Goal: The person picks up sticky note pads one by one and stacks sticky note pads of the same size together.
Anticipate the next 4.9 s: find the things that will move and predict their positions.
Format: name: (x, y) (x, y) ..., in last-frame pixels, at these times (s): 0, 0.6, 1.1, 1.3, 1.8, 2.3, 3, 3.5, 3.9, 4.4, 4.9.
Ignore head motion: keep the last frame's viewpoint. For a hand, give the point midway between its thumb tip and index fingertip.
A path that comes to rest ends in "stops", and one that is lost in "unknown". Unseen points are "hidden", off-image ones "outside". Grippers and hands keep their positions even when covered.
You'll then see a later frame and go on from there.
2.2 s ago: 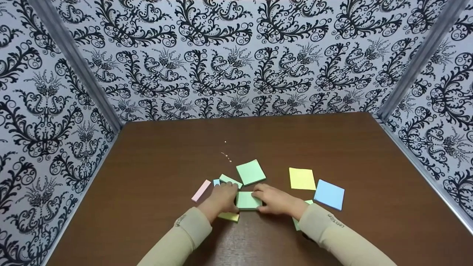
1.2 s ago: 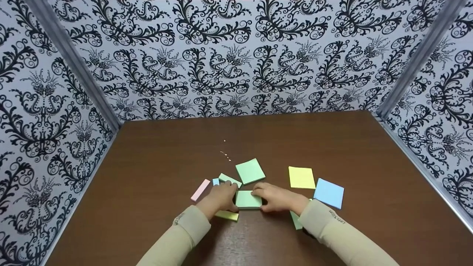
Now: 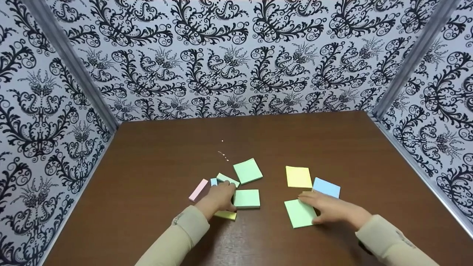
light green square sticky note pad: (301, 213) (296, 209) (288, 206) (288, 206) (287, 206) (282, 207) stops
left hand: (236, 204) (236, 202) (235, 203) (235, 202) (236, 202) (238, 200) (263, 220) (265, 226) stops
right hand: (308, 210) (303, 211) (295, 208) (298, 199) (294, 210) (286, 215) (283, 213) (283, 210) (285, 205) (302, 179) (302, 182)

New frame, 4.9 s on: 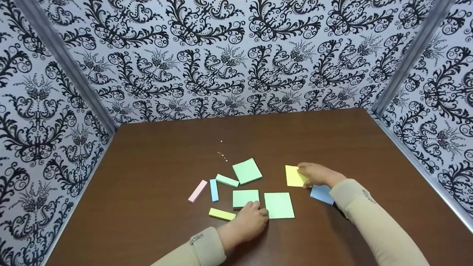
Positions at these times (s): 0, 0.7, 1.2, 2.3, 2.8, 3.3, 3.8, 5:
yellow square sticky note pad: (298, 176) (297, 175) (292, 179) (279, 205) stops
right hand: (302, 181) (302, 179) (296, 181) (284, 206) stops

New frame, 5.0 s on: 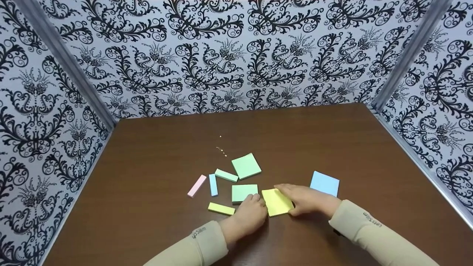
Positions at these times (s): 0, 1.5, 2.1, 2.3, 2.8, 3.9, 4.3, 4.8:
right hand: (284, 200) (284, 198) (283, 199) (284, 199) (284, 201) (286, 202) (291, 194) (328, 188)

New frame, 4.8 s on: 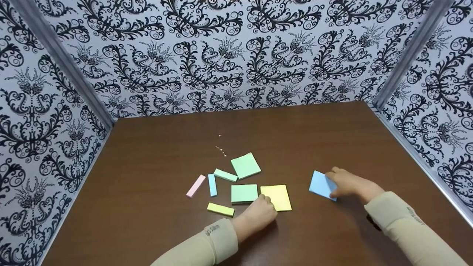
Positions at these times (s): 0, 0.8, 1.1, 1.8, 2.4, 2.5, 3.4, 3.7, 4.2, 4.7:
blue square sticky note pad: (324, 185) (320, 187) (317, 188) (316, 190) (315, 190) (315, 190) (306, 190) (306, 190) (305, 192) (297, 192)
right hand: (329, 188) (324, 191) (320, 192) (326, 186) (323, 192) (323, 192) (308, 193) (307, 193) (307, 194) (298, 194)

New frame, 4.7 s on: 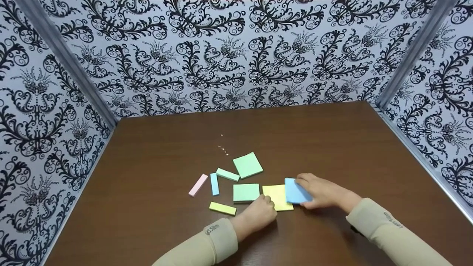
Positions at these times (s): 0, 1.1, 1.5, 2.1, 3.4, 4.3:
blue square sticky note pad: (299, 191) (284, 197) (281, 197) (278, 197) stops
right hand: (300, 193) (285, 201) (281, 202) (279, 202) stops

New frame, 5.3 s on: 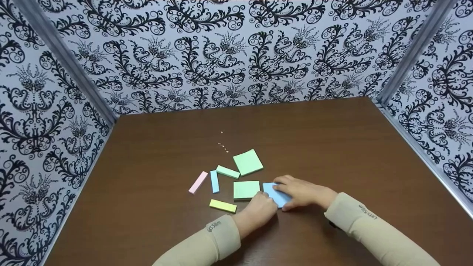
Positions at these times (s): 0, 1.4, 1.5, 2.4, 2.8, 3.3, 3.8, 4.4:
right hand: (278, 200) (288, 198) (288, 198) (287, 198) (287, 198) (281, 188) (257, 175) (249, 175)

